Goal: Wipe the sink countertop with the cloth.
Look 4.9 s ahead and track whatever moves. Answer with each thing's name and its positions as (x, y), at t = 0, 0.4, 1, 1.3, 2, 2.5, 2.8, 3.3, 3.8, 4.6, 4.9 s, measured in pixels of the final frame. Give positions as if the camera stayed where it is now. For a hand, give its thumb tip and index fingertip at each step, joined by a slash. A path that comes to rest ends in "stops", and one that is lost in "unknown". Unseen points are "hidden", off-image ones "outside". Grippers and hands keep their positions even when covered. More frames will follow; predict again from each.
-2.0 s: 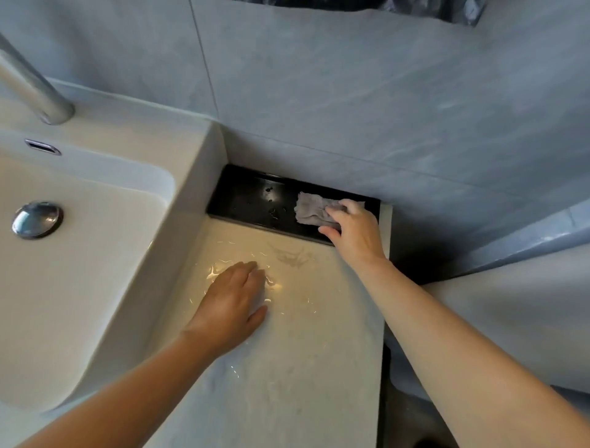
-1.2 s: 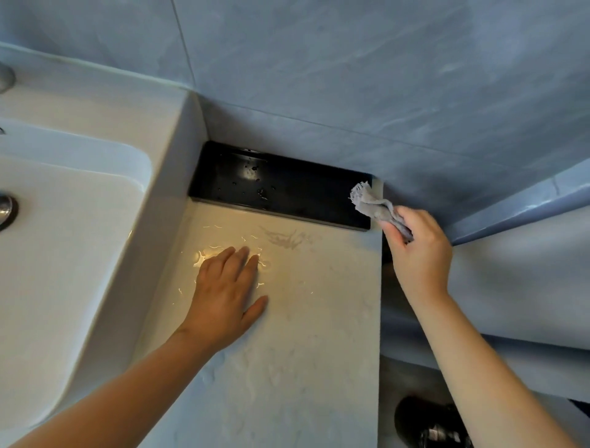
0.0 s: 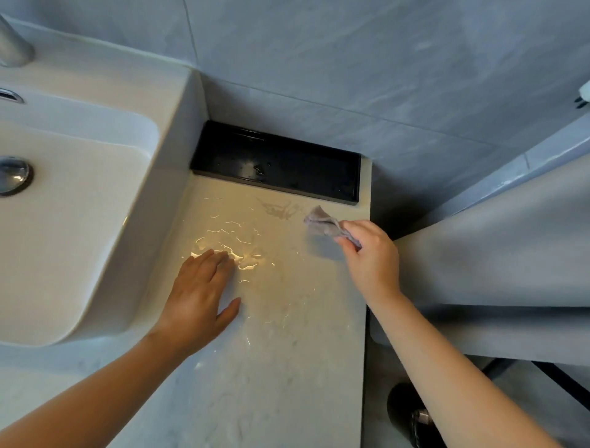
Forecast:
small gray cloth: (326, 225) (308, 206) (292, 258) (287, 200) (253, 255) (246, 190) (240, 195) (223, 261) (217, 187) (194, 266) (197, 189)
left hand: (241, 299)/(229, 267) (229, 299)/(213, 268) (228, 301)/(215, 265) (229, 300)/(216, 265) (201, 324)/(182, 292) (200, 325)/(182, 291) (202, 324)/(183, 291) (192, 335)/(169, 298) (178, 357)/(160, 321) (187, 362)/(161, 323) (187, 361)/(163, 323)
right hand: (339, 237)/(340, 224) (319, 214)/(320, 202) (302, 268)/(300, 256) (299, 208)/(300, 196) (269, 265)/(267, 252) (257, 196)/(259, 189) (254, 203)/(252, 194) (241, 269)/(234, 258) (227, 191)/(226, 187) (212, 268)/(203, 263) (209, 194)/(206, 190)

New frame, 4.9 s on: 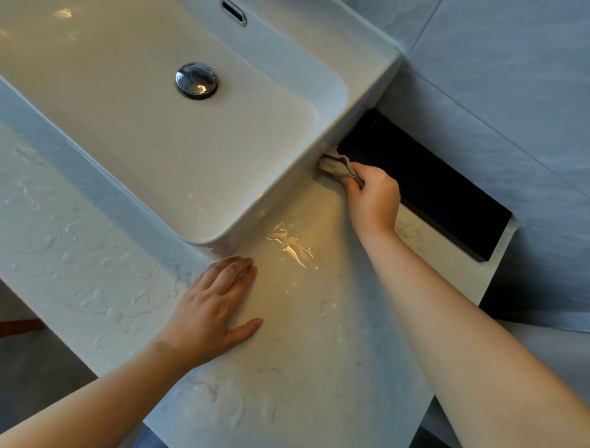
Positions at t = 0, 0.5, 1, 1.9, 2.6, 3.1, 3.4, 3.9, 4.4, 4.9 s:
small gray cloth: (338, 167) (317, 180) (268, 235) (261, 251) (338, 240) (286, 296) (347, 297) (360, 287) (323, 352) (431, 322)
left hand: (262, 319)/(252, 271) (259, 319)/(251, 271) (215, 327)/(213, 282) (205, 338)/(204, 285) (206, 340)/(204, 285) (207, 345)/(203, 288) (235, 373)/(237, 312) (243, 382)/(245, 321) (241, 397)/(247, 319) (243, 396)/(249, 317)
right hand: (348, 178)/(345, 172) (324, 197)/(324, 202) (281, 253)/(279, 244) (273, 271)/(271, 257) (346, 252)/(343, 247) (295, 317)/(298, 299) (352, 318)/(366, 300) (366, 309)/(369, 301) (332, 373)/(341, 356) (432, 340)/(443, 325)

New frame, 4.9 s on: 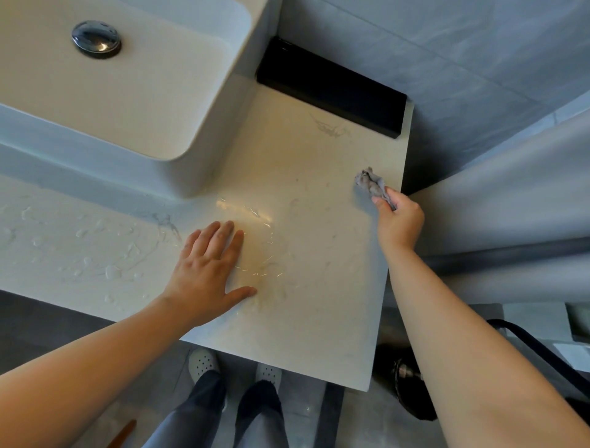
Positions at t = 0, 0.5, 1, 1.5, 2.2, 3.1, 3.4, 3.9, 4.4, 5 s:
small gray cloth: (373, 187) (341, 237) (383, 227) (334, 275) (345, 228) (307, 256) (313, 203) (266, 258) (277, 185) (233, 239)
left hand: (255, 287)/(236, 235) (258, 286)/(236, 236) (273, 317)/(252, 263) (264, 327)/(238, 279) (254, 329)/(224, 277) (208, 315)/(173, 266) (198, 315)/(165, 264) (195, 315)/(166, 267) (192, 319)/(165, 272) (184, 320)/(166, 272)
right hand: (377, 197)/(382, 186) (347, 255)/(353, 244) (385, 240)/(388, 230) (338, 294)/(342, 283) (351, 242)/(352, 244) (311, 271)/(317, 280) (319, 215)/(323, 216) (273, 275)/(278, 262) (282, 199)/(285, 207) (242, 255)/(247, 243)

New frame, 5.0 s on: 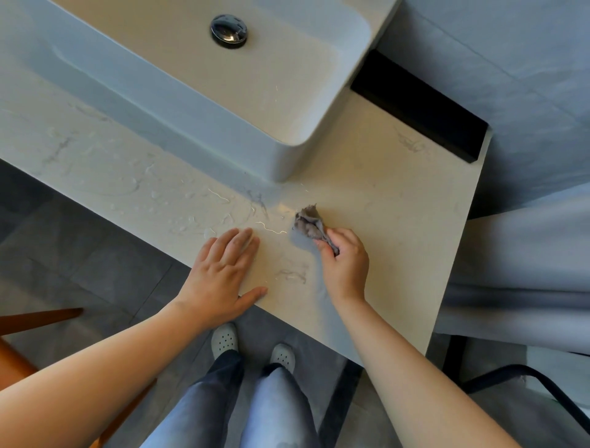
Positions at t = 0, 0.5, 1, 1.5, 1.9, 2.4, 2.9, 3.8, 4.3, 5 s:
small gray cloth: (313, 226) (335, 171) (302, 185) (303, 199) (283, 193) (293, 212) (313, 190) (308, 228) (425, 289) (361, 358)
left hand: (264, 289)/(250, 244) (244, 259)/(224, 225) (237, 266)/(215, 225) (237, 268)/(216, 224) (236, 268)/(216, 224) (236, 268)/(215, 225) (236, 268)/(215, 223) (241, 266)/(221, 220) (292, 339)/(276, 299) (305, 353)/(288, 299)
right hand: (319, 242)/(324, 233) (340, 184)/(340, 185) (302, 199)/(308, 200) (309, 212)/(309, 214) (290, 204)/(290, 192) (298, 214)/(294, 211) (315, 213)/(321, 193) (315, 241)/(316, 227) (425, 303)/(431, 292) (367, 376)/(368, 357)

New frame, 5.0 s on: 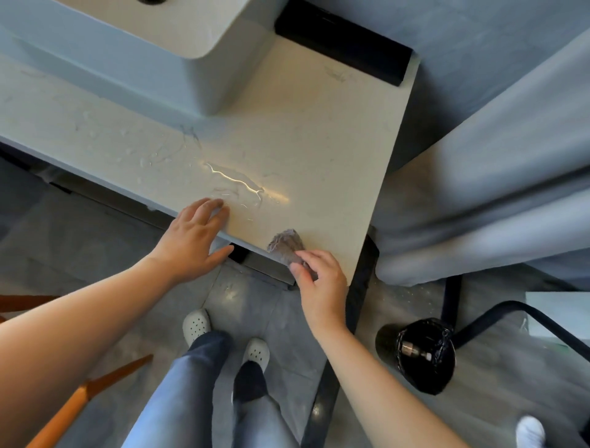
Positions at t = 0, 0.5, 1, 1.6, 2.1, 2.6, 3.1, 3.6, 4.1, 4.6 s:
small gray cloth: (289, 248) (303, 176) (238, 221) (268, 160) (211, 209) (246, 138) (190, 179) (216, 128) (171, 155) (168, 125)
left hand: (235, 246)/(223, 211) (230, 241)/(223, 208) (181, 218)/(167, 189) (172, 227)/(165, 194) (167, 227)/(165, 193) (165, 228)/(166, 194) (132, 190)/(126, 163) (116, 190)/(107, 160) (108, 191)/(107, 161) (106, 202)/(106, 160)
right hand: (295, 262)/(297, 248) (303, 192)/(307, 181) (244, 236)/(245, 223) (269, 175)/(274, 163) (216, 224)/(218, 212) (251, 151)/(256, 142) (196, 194)/(199, 182) (218, 142)/(226, 132) (176, 170)/(180, 159) (172, 139)/(178, 128)

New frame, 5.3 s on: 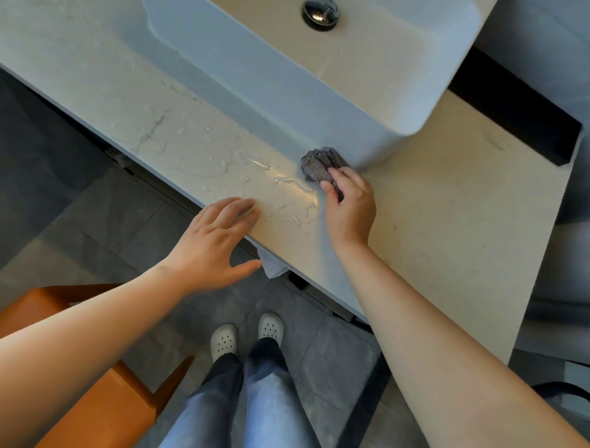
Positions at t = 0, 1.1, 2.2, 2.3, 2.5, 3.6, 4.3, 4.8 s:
small gray cloth: (324, 166) (307, 151) (245, 222) (260, 193) (284, 137) (243, 158) (258, 113) (248, 110)
left hand: (260, 261)/(256, 210) (217, 212)/(198, 172) (196, 209)/(200, 167) (200, 209)/(199, 167) (205, 210)/(199, 166) (172, 168)/(152, 118) (166, 166)/(153, 118) (165, 167)/(154, 120)
right hand: (325, 184)/(330, 170) (314, 167)/(317, 154) (256, 233)/(260, 216) (274, 208)/(278, 191) (291, 152)/(296, 141) (247, 177)/(253, 162) (263, 127)/(272, 116) (252, 123)/(260, 112)

